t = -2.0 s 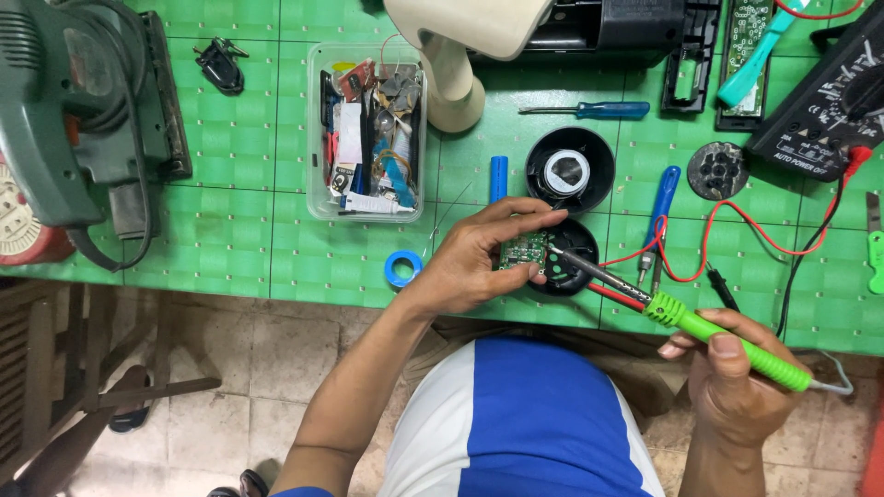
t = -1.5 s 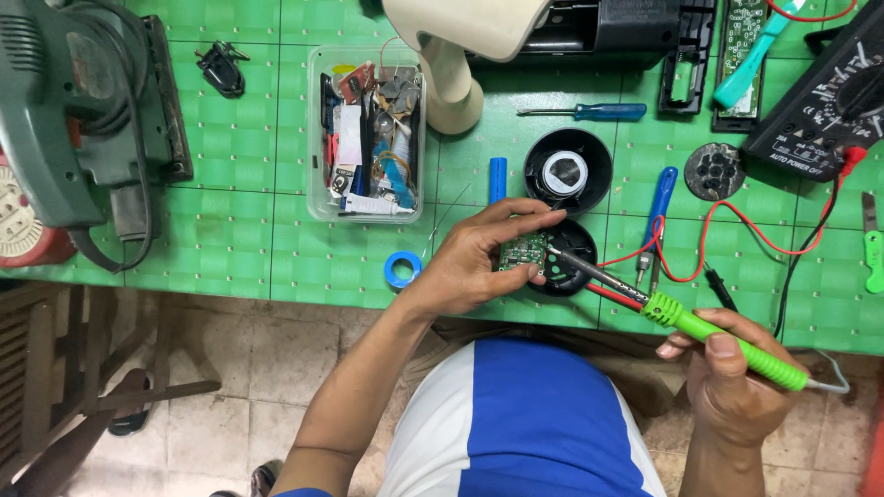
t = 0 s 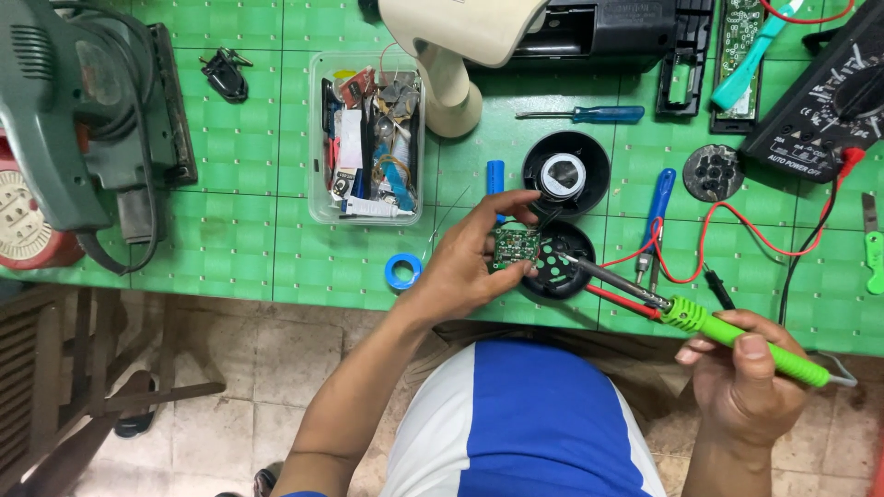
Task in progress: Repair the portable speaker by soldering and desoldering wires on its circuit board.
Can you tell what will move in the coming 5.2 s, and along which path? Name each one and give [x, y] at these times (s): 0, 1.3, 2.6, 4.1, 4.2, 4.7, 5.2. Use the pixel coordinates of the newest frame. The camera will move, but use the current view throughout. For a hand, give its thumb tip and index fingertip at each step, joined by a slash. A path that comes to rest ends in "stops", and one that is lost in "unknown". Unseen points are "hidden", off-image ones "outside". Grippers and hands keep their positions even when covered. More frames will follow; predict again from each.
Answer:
green soldering iron: [702, 322] [761, 330] [789, 334] [880, 297] [874, 296] [856, 299] [861, 292]
small green speaker circuit board: [515, 246] [504, 226] [530, 240] stops
left hand: [529, 268]/[536, 197] [502, 255]/[516, 240] [528, 231]/[529, 220] [355, 255]/[355, 256] [352, 256]/[351, 257] [352, 265]/[347, 269] outside/[695, 489]
right hand: [746, 339]/[730, 321] [817, 344]/[789, 331] [844, 354]/[811, 338] outside/[871, 328] outside/[879, 317] outside/[877, 309] outside/[879, 298]

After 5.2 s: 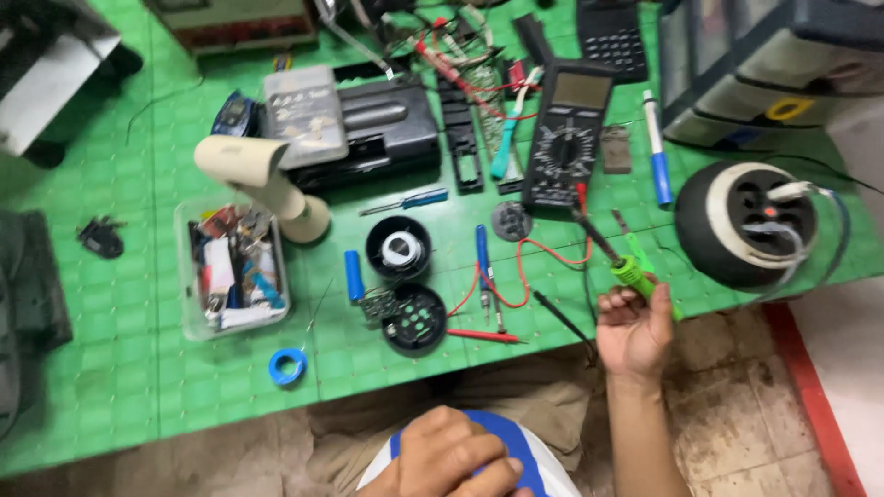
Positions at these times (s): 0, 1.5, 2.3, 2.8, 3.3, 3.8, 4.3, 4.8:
green soldering iron: [633, 276] [693, 296] [684, 286] [665, 291] [666, 301] [665, 304] [658, 304] [650, 309]
blue and silver desoldering pump: [656, 149] [667, 155] [454, 177] [223, 359] [198, 372] [210, 342] [208, 355] [222, 350]
left hand: [520, 480]/[506, 455] [670, 154]/[673, 149] [463, 198]/[460, 149] [153, 397]/[267, 369] [122, 416]/[262, 388] [181, 331]/[224, 309] [140, 377]/[231, 354] [226, 345]/[191, 312]
right hand: [663, 283]/[644, 277] [712, 308]/[689, 303] [706, 300]/[675, 315] [682, 310]/[656, 323] [681, 325]/[667, 328] [679, 322]/[663, 334] [673, 324]/[656, 331] [665, 333]/[656, 351]

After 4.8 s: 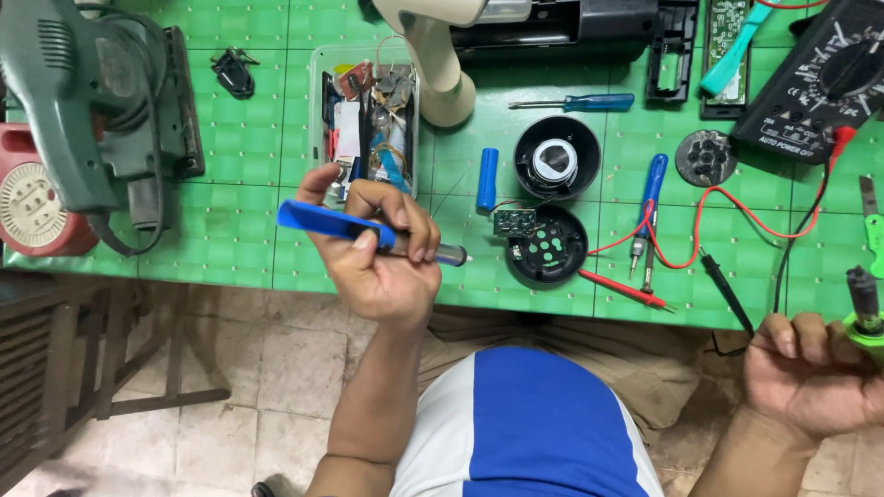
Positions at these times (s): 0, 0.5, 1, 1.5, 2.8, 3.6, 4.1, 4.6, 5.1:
green soldering iron: [867, 326] [853, 328] [846, 333] [749, 322] [674, 304] [646, 296] [643, 294] stops
blue and silver desoldering pump: [373, 235] [385, 245] [340, 283] [390, 258] [406, 248] [416, 235] stops
left hand: [372, 229]/[342, 180] [386, 217]/[378, 184] [301, 284]/[349, 287] [421, 235]/[385, 227] [399, 267]/[414, 231] [404, 248]/[420, 222] [405, 244]/[421, 219] [409, 245]/[425, 221] [413, 245]/[429, 221]
right hand: [881, 362]/[850, 376] [875, 359]/[833, 363] [875, 357]/[836, 355] [802, 342]/[773, 320] [704, 325]/[703, 301] [661, 319]/[670, 299] [664, 314]/[672, 293] [666, 310]/[669, 288] [666, 306]/[667, 288]

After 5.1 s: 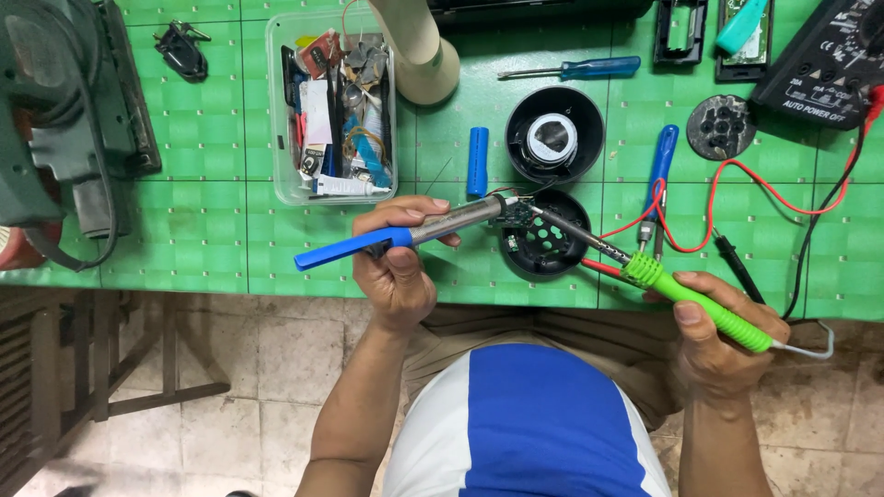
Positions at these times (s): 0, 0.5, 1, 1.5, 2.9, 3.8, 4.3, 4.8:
green soldering iron: [655, 277] [657, 276] [656, 277] [655, 277] [654, 273] [733, 326] [767, 320] [777, 319]
blue and silver desoldering pump: [403, 235] [406, 233] [406, 234] [408, 233] [413, 223] [198, 349] [226, 287] [292, 244]
left hand: [395, 252]/[413, 219] [398, 251]/[414, 218] [401, 250]/[417, 218] [401, 250]/[416, 218] [409, 238]/[423, 208] [112, 467]/[241, 359] [228, 289]/[219, 243] [293, 259]/[296, 225]
right hand: [682, 298]/[681, 276] [683, 298]/[680, 276] [686, 298]/[684, 275] [684, 298]/[681, 275] [680, 297]/[678, 271] [781, 356]/[771, 318] [819, 357]/[805, 325] [830, 356]/[817, 322]

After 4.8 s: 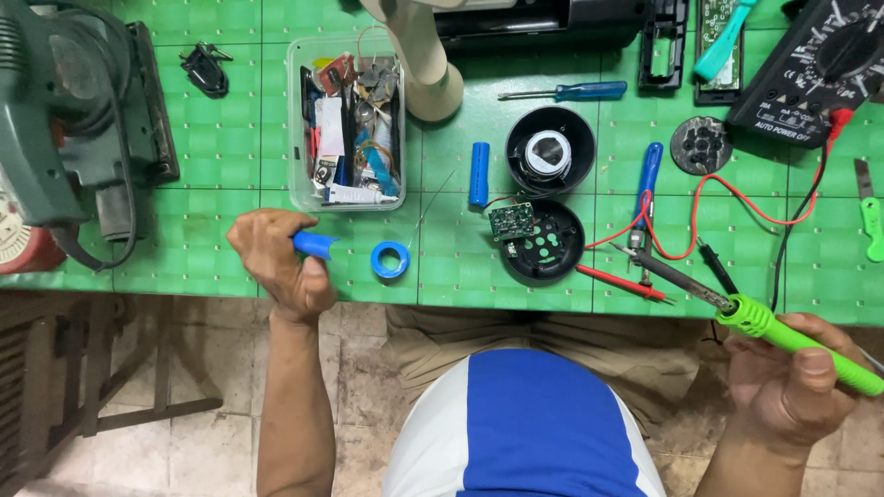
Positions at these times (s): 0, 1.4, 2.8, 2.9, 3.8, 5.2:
green soldering iron: [758, 320] [833, 313] outside outside outside outside
blue and silver desoldering pump: [307, 243] [326, 243] [439, 187] [441, 181] [444, 179] [450, 186]
left hand: [308, 256]/[309, 227] [356, 248]/[297, 206] [447, 206]/[450, 201] [447, 202]/[449, 202] [456, 194]/[455, 192] [520, 213]/[505, 197]
right hand: [807, 352]/[794, 323] [860, 345]/[845, 323] outside outside outside [712, 211]/[708, 189]

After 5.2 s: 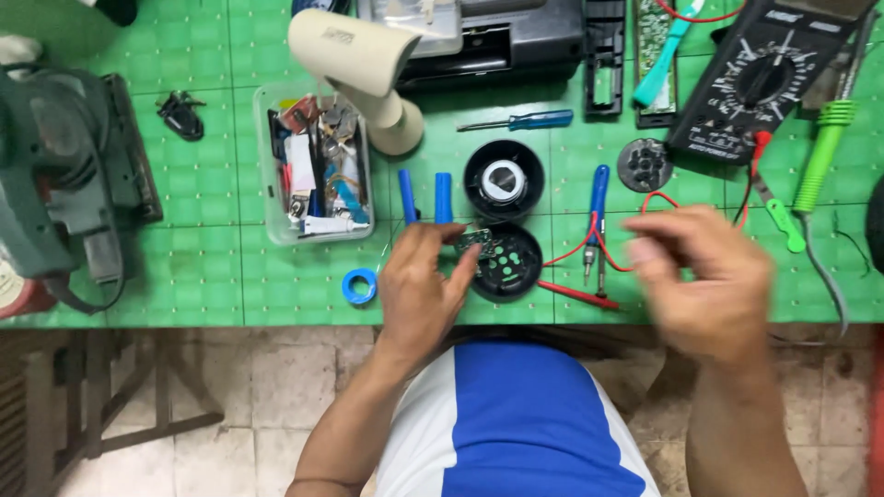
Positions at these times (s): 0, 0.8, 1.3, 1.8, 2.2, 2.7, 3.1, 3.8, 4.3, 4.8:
small green speaker circuit board: [474, 242] [489, 229] hidden hidden hidden hidden hidden hidden hidden hidden
thin black speaker wire: hidden [506, 207] [520, 204] [520, 195] [521, 186] [532, 194] [524, 191] [531, 199] [536, 201] [538, 203]
left hand: [474, 246]/[460, 232] [504, 215]/[498, 208] [504, 195]/[504, 194] [511, 195]/[512, 195] [519, 196]/[519, 193] [525, 203]/[525, 201] [524, 201]/[522, 200] [528, 207]/[522, 207] stops
right hand: [639, 241]/[634, 222] [513, 217]/[509, 213] [535, 214]/[533, 218] [562, 211]/[557, 216] [539, 173]/[533, 187] [539, 182]/[543, 189] [540, 184]/[539, 197] [544, 188]/[544, 194] [553, 202]/[557, 197] [552, 201]/[557, 202]

